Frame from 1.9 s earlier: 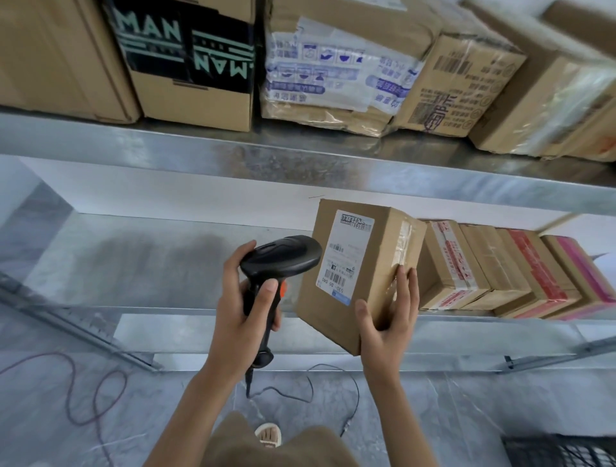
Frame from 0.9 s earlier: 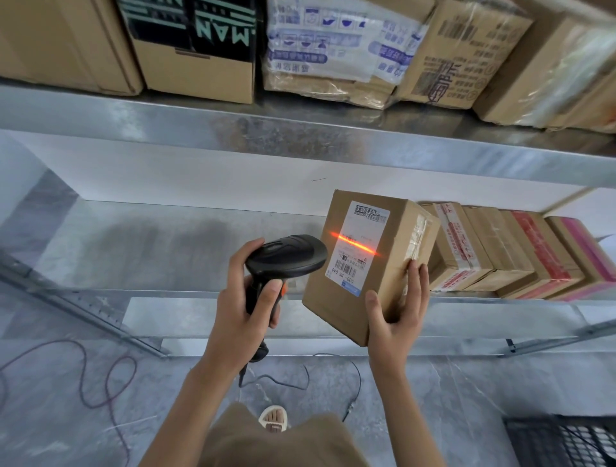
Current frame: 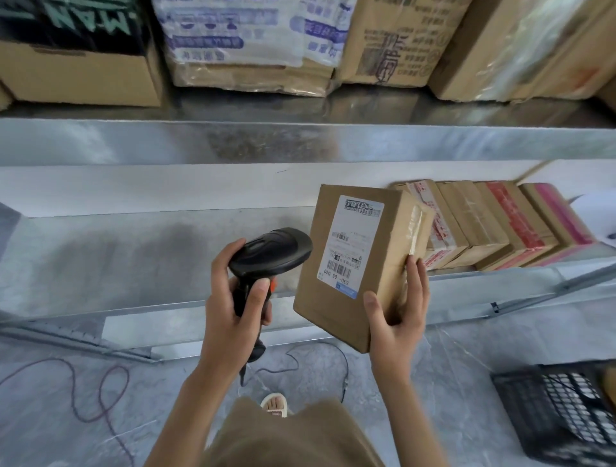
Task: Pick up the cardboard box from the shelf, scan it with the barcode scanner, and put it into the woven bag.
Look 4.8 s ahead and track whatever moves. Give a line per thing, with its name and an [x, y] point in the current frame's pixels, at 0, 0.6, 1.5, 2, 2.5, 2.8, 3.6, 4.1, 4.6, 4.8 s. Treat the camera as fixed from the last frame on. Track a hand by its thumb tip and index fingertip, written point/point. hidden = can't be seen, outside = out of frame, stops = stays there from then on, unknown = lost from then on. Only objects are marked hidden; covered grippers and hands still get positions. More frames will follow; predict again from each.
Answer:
black barcode scanner: [263, 265] [567, 269] outside outside outside outside outside outside outside outside
large cardboard box with clear tape: [361, 262] [585, 333] outside outside outside outside outside outside outside outside
left hand: [264, 279]/[251, 244] [560, 288]/[570, 247] outside outside outside outside outside outside outside outside
right hand: [369, 290]/[408, 256] outside outside outside outside outside outside outside outside outside

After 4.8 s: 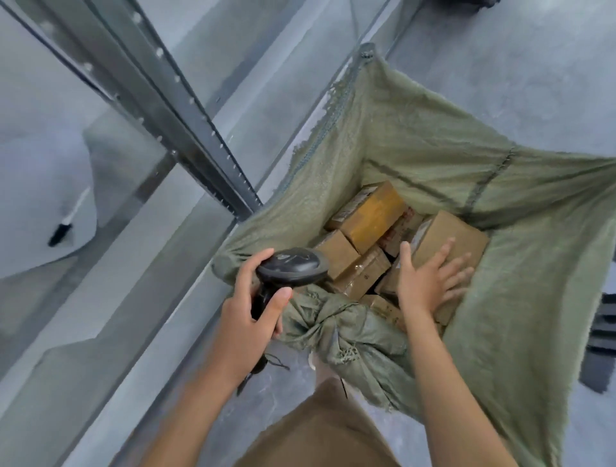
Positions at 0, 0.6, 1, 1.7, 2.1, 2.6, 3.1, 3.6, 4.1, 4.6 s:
black barcode scanner: [285, 275] outside hidden outside outside outside outside outside outside hidden
left hand: [292, 287]/[276, 252] outside unknown
right hand: [405, 245]/[453, 240] outside outside outside outside outside outside outside outside outside

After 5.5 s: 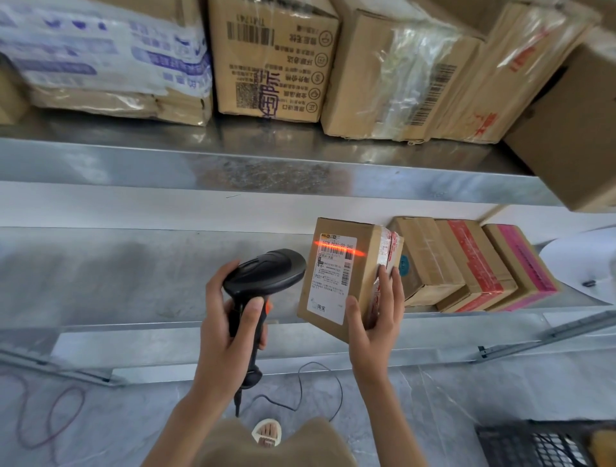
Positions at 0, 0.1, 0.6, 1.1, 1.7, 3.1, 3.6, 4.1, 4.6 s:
black barcode scanner: [257, 284] [256, 284] [254, 282] [252, 286] [260, 284] outside outside outside outside
cardboard box with white and red tape: [350, 277] [351, 276] [353, 274] [352, 276] [347, 280] outside outside outside outside
left hand: [258, 301]/[245, 265] [257, 299]/[245, 264] [254, 299]/[241, 263] [254, 302]/[240, 267] [263, 298]/[249, 264] outside outside outside outside
right hand: [353, 295]/[383, 266] [354, 293]/[384, 265] [357, 292]/[386, 265] [356, 294]/[385, 265] [351, 299]/[381, 267] outside outside outside outside

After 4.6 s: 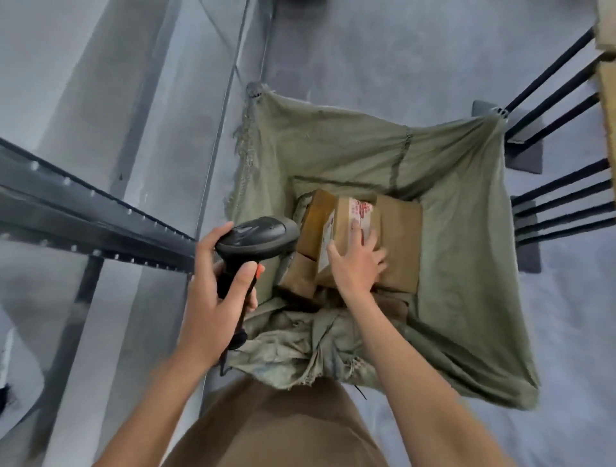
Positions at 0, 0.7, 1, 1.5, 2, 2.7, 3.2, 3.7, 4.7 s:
black barcode scanner: [250, 247] [203, 305] outside outside hidden hidden hidden hidden hidden
cardboard box with white and red tape: [348, 241] [350, 213] stops
left hand: [253, 264]/[238, 228] [213, 323]/[183, 290] outside unknown
right hand: [332, 239]/[358, 220] [327, 221]/[360, 198] [306, 291]/[329, 251] outside outside outside outside outside outside

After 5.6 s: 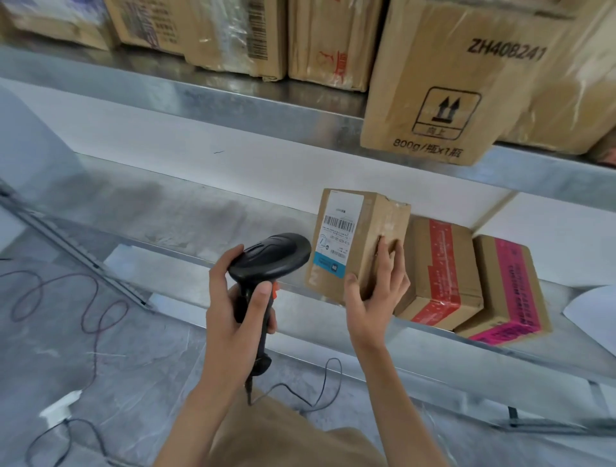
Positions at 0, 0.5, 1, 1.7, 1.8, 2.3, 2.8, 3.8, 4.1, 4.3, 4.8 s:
black barcode scanner: [263, 269] [276, 272] [271, 271] [419, 245] [458, 265] outside outside outside outside outside outside
cardboard box with blue sticker: [358, 246] [355, 254] [353, 256] [507, 298] [547, 348] outside outside outside outside outside outside
left hand: [270, 280]/[249, 249] [283, 291]/[267, 253] [278, 290]/[259, 252] [413, 261]/[419, 225] [448, 280]/[460, 244] outside outside outside outside outside outside
right hand: [353, 275]/[385, 237] [354, 282]/[384, 246] [353, 281]/[382, 244] [531, 333]/[583, 315] [574, 387]/outside outside outside outside outside outside outside

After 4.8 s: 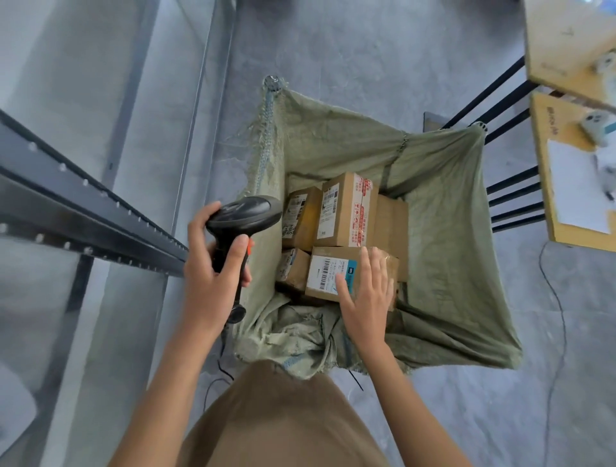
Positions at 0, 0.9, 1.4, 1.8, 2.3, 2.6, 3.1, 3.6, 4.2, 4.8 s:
black barcode scanner: [238, 224] outside hidden hidden hidden hidden hidden hidden hidden hidden
left hand: [244, 236]/[226, 207] outside unknown
right hand: [339, 274]/[365, 248] outside outside outside outside outside outside outside outside unknown

